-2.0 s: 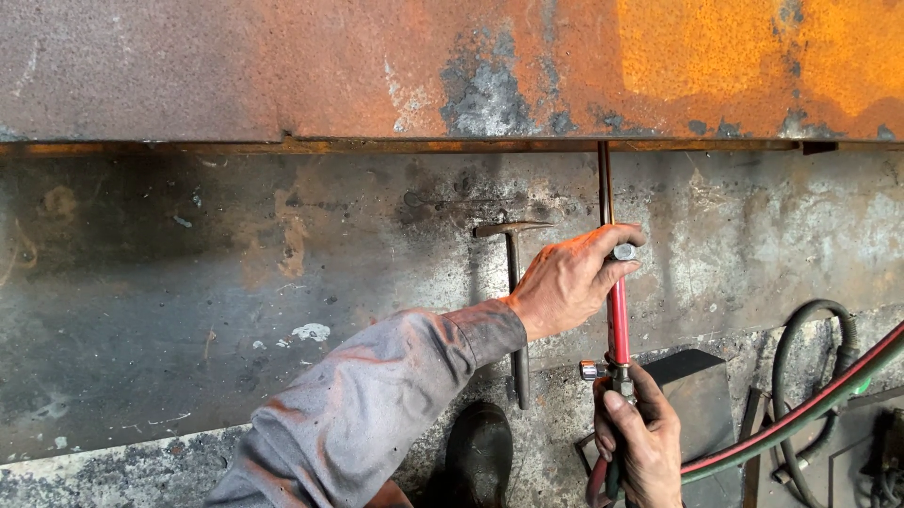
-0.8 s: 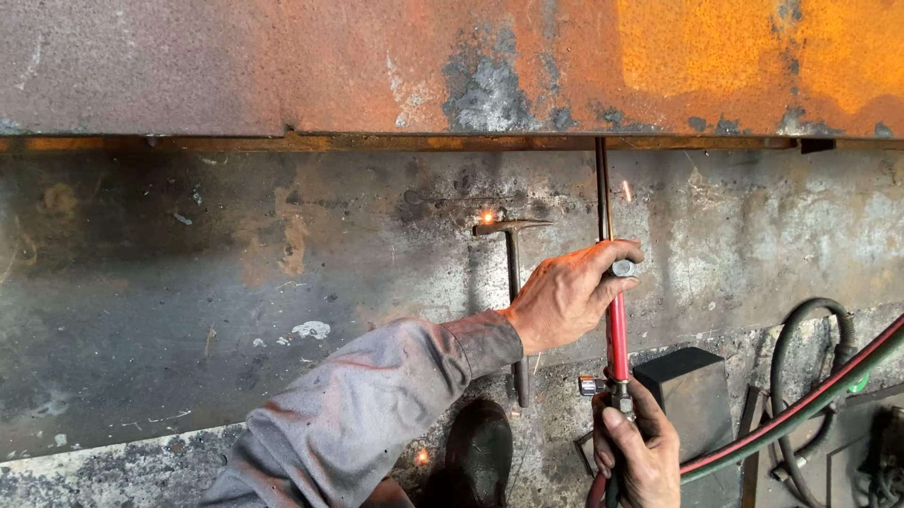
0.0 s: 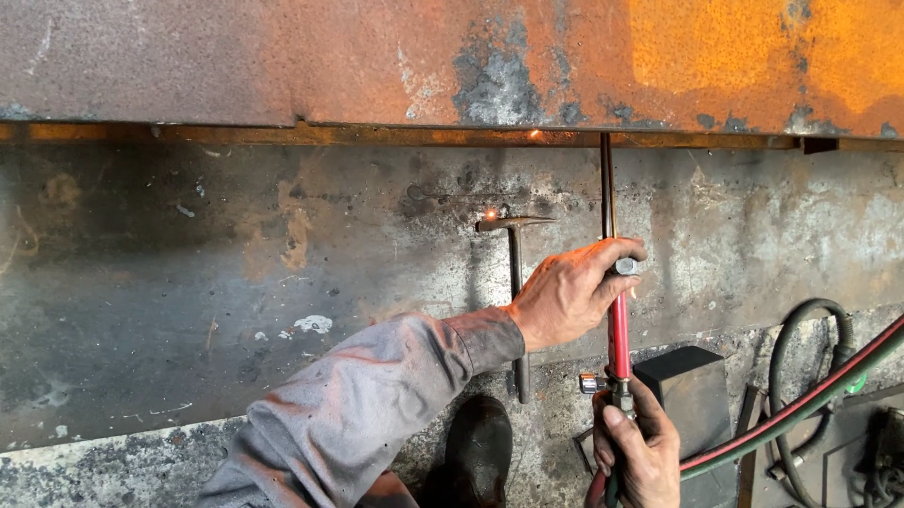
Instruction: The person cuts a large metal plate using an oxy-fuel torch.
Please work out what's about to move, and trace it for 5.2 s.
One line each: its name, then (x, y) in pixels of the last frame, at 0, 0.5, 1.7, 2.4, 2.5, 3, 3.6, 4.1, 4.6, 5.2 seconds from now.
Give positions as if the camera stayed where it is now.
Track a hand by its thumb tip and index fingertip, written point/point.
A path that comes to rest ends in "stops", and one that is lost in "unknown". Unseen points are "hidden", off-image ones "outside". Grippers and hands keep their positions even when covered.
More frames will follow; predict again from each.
red-handled oxy-fuel cutting torch: (617, 302) (618, 307) (536, 291) (544, 283) stops
left hand: (636, 283)/(638, 257) (640, 290)/(637, 261) (522, 285)/(524, 274) (527, 271)/(533, 262) (529, 268)/(534, 258) (523, 269)/(530, 262) stops
right hand: (610, 410)/(613, 373) (611, 417)/(615, 378) (535, 392)/(560, 364) (539, 379)/(566, 354) (539, 378)/(565, 353) (531, 379)/(560, 357) stops

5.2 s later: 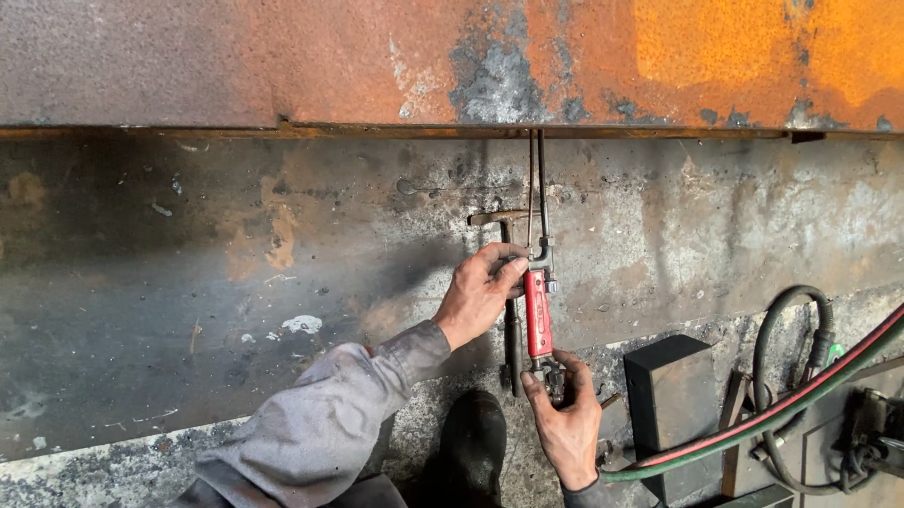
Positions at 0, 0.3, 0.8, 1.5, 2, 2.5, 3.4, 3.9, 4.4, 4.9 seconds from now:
right hand: (527, 376)/(555, 357) (526, 378)/(555, 358) (524, 376)/(555, 356) (522, 381)/(552, 361) (521, 380)/(551, 359) (521, 379)/(550, 359) (517, 380)/(545, 359) (514, 378)/(541, 359) (509, 376)/(533, 352) (507, 378)/(533, 355)

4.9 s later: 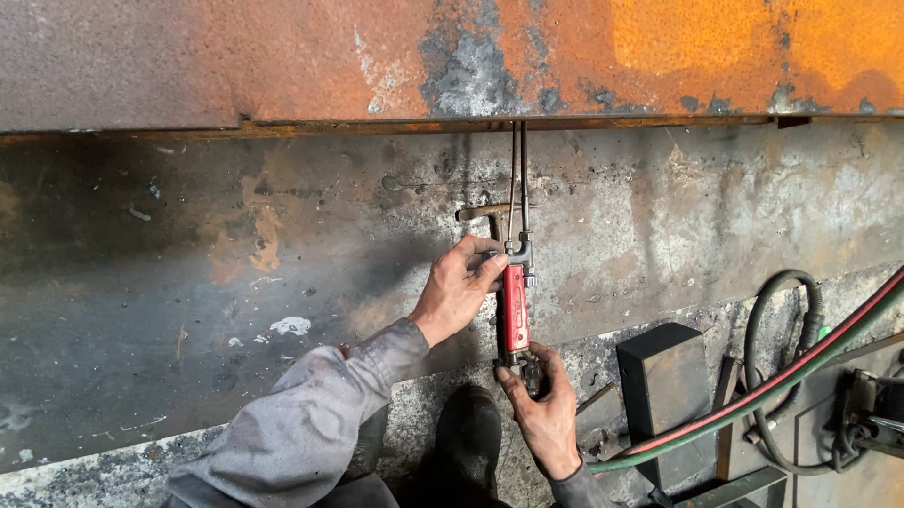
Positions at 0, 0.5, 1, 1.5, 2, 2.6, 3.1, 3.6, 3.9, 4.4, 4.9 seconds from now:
red-handled oxy-fuel cutting torch: (514, 274) (514, 277) (513, 276) (514, 279) (515, 280) (518, 275) (542, 265) (588, 248) stops
left hand: (500, 261)/(499, 255) (500, 262)/(499, 260) (499, 261)/(499, 260) (500, 265)/(498, 264) (499, 268)/(498, 265) (506, 261)/(501, 257) (538, 251)/(535, 237) (603, 228)/(598, 198) (604, 230)/(599, 201) (603, 219)/(596, 188) (604, 223)/(596, 194)
right hand: (501, 373)/(527, 349) (501, 377)/(525, 355) (500, 376)/(526, 353) (502, 379)/(528, 356) (504, 382)/(529, 358) (509, 377)/(533, 355) (530, 366)/(556, 336) (579, 343)/(584, 318) (578, 344)/(581, 317) (582, 333)/(584, 311) (582, 337)/(584, 311)

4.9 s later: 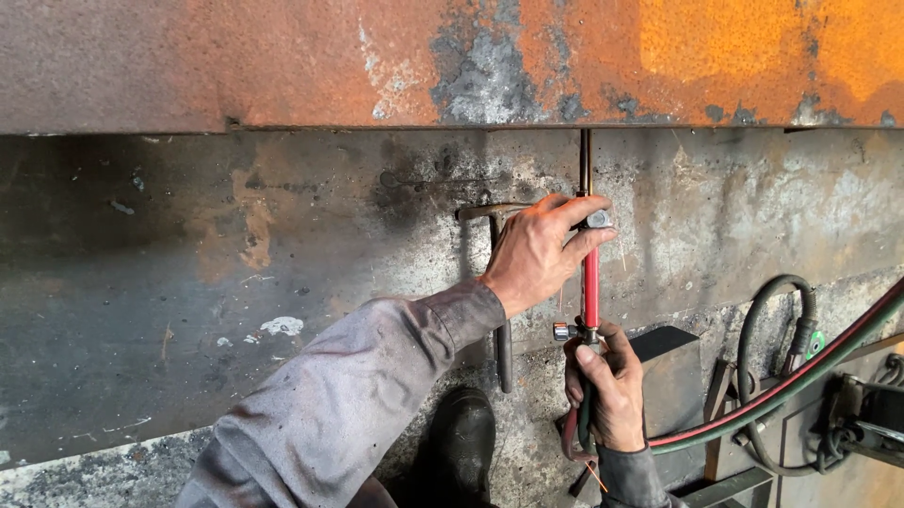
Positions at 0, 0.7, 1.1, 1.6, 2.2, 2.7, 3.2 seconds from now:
red-handled oxy-fuel cutting torch: (590, 254) (589, 252) (589, 255) (587, 247) (587, 272) (587, 293) (586, 316)
left hand: (611, 238)/(603, 206) (609, 236)/(604, 201) (611, 239)/(604, 204) (608, 228)/(599, 194) (607, 256)/(603, 224) (609, 280)/(603, 243) (607, 308)/(601, 272)
right hand: (583, 351)/(584, 323) (581, 348)/(582, 322) (581, 351)/(582, 325) (580, 341)/(581, 318) (579, 368)/(582, 342) (580, 386)/(580, 358) (576, 411)/(576, 380)

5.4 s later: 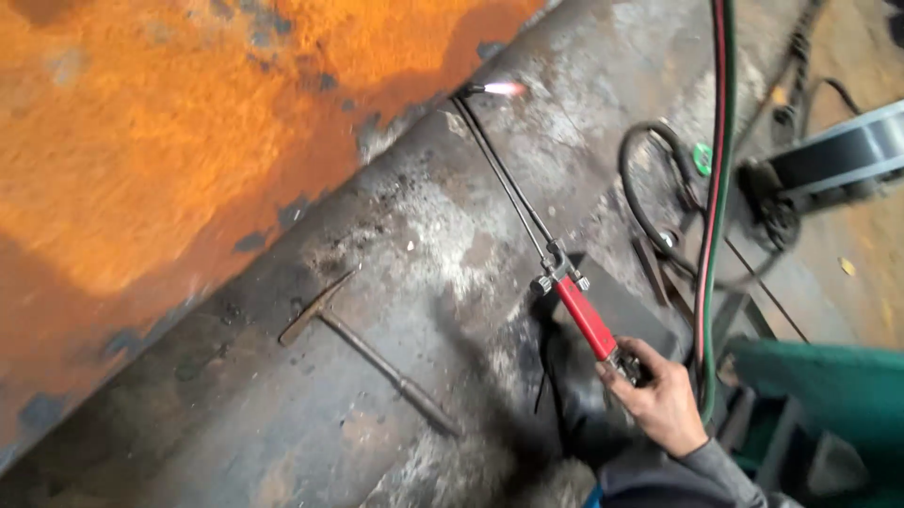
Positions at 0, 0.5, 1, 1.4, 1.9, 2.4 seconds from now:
red-handled oxy-fuel cutting torch: (562, 278) (555, 176) (546, 191) (524, 288) (573, 314) (505, 413)
metal chipping hammer: (370, 354) (370, 354) (370, 354) (370, 354) (370, 354) (394, 333)
right hand: (600, 371)/(612, 348) (588, 250)/(600, 234) (586, 254)/(590, 235) (574, 346)/(578, 323) (615, 320)/(589, 304) (493, 398)/(468, 398)

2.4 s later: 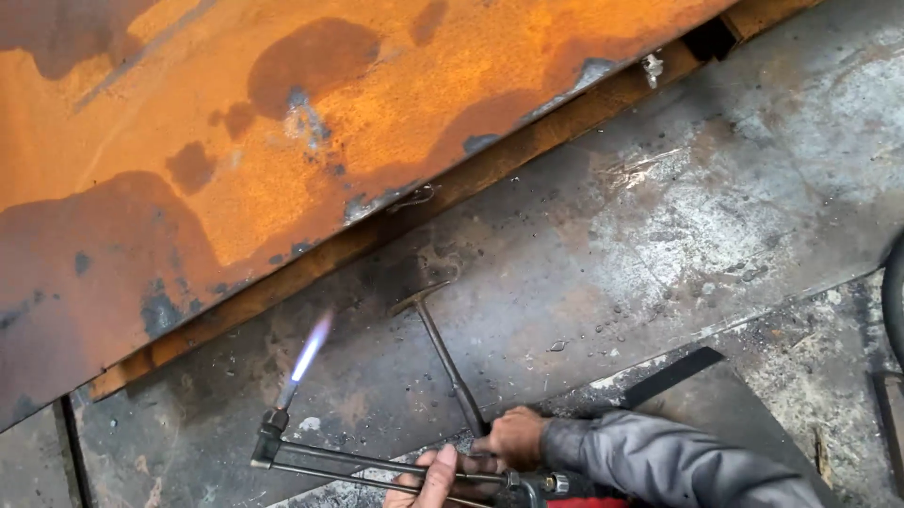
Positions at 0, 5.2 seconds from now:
metal chipping hammer: (449, 367) (695, 81)
right hand: (491, 467)/(474, 453) (702, 106)/(721, 106)

